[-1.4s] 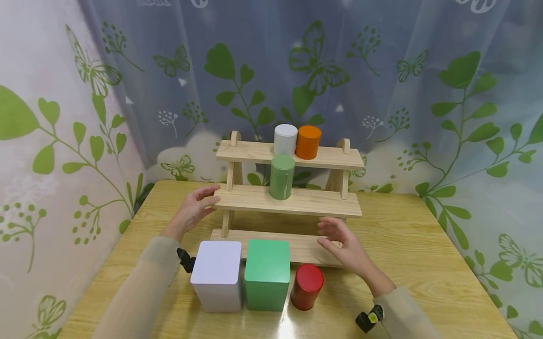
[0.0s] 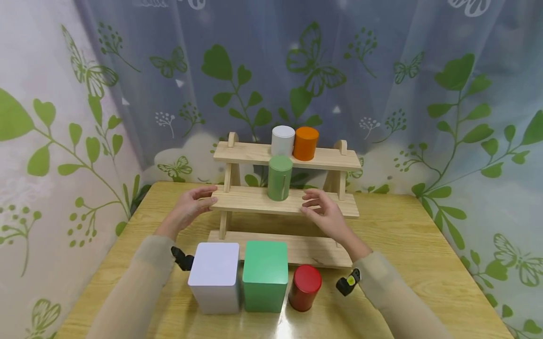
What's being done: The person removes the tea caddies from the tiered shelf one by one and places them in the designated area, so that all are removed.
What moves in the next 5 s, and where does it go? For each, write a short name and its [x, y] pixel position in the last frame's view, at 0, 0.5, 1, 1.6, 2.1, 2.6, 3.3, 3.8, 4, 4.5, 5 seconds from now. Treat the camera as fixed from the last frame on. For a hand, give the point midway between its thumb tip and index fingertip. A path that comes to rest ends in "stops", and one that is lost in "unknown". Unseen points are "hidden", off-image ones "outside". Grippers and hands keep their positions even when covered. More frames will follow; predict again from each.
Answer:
light green cylindrical tea caddy: [279, 178] [279, 178] [279, 178] [279, 178] [279, 178] [280, 179] [286, 184] [288, 188] [292, 190] [300, 195] [309, 200]
right hand: [301, 198] [298, 188] [294, 178] [288, 171] [282, 169] [281, 170] [286, 176] [290, 181] [292, 184] [300, 189] [310, 194]

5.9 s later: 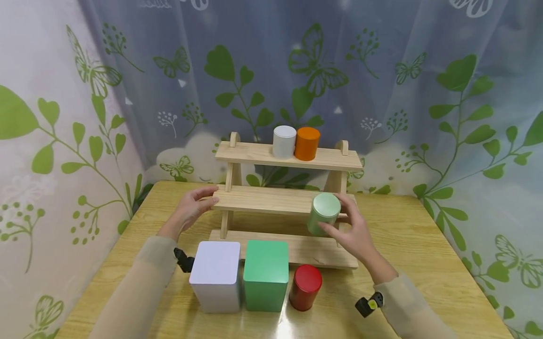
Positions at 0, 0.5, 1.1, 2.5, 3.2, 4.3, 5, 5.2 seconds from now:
light green cylindrical tea caddy: [323, 214] [330, 224] [337, 242] [337, 281] [334, 288] stops
right hand: [324, 208] [331, 217] [336, 234] [336, 271] [335, 278] [354, 248] [349, 224] [344, 219]

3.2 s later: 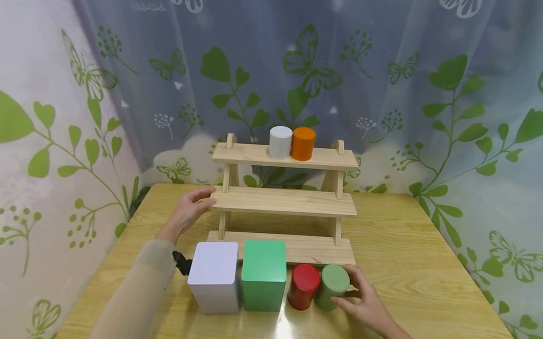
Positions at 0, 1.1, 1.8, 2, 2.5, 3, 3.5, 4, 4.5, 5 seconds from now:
right hand: [332, 277] [351, 247] [345, 222] [341, 218] [331, 207] [324, 193] [322, 179] [321, 158] [313, 145] [310, 138]

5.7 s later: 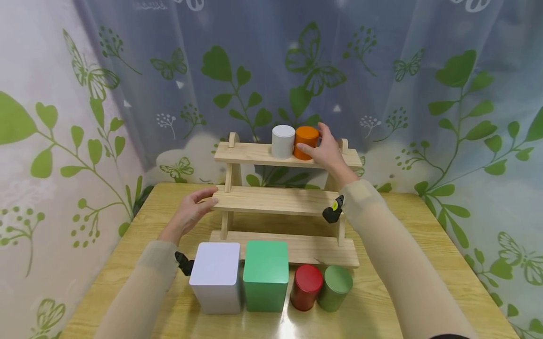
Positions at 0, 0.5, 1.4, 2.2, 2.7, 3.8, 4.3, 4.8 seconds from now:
orange cylindrical tea caddy: [305, 143] [305, 143] [309, 147] [308, 156] [308, 164] [306, 185] [308, 198] [318, 208]
right hand: [307, 135] [305, 137] [308, 143] [306, 151] [307, 159] [305, 181] [308, 193] [316, 204]

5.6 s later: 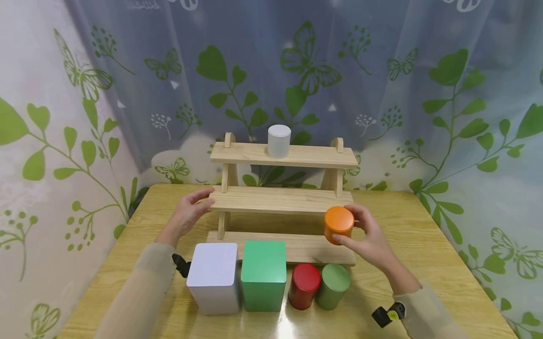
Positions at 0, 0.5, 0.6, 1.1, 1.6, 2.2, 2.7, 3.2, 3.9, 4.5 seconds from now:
orange cylindrical tea caddy: [339, 225] [351, 237] [354, 240] [364, 257] [363, 272] [359, 285] stops
right hand: [337, 219] [349, 231] [351, 233] [360, 247] [360, 260] [356, 274] [355, 279] [359, 272] [365, 257] [360, 240]

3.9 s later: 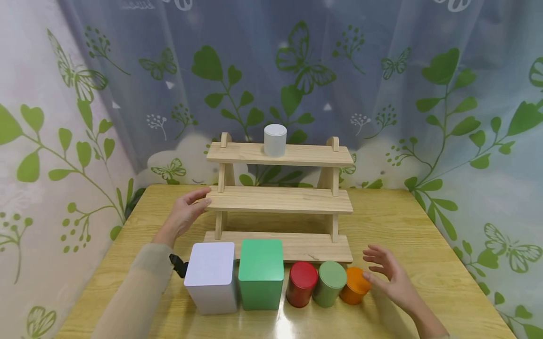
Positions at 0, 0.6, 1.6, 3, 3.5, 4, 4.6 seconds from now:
right hand: [361, 254] [356, 237] [334, 208] [307, 176] [299, 162] [292, 149] [286, 138]

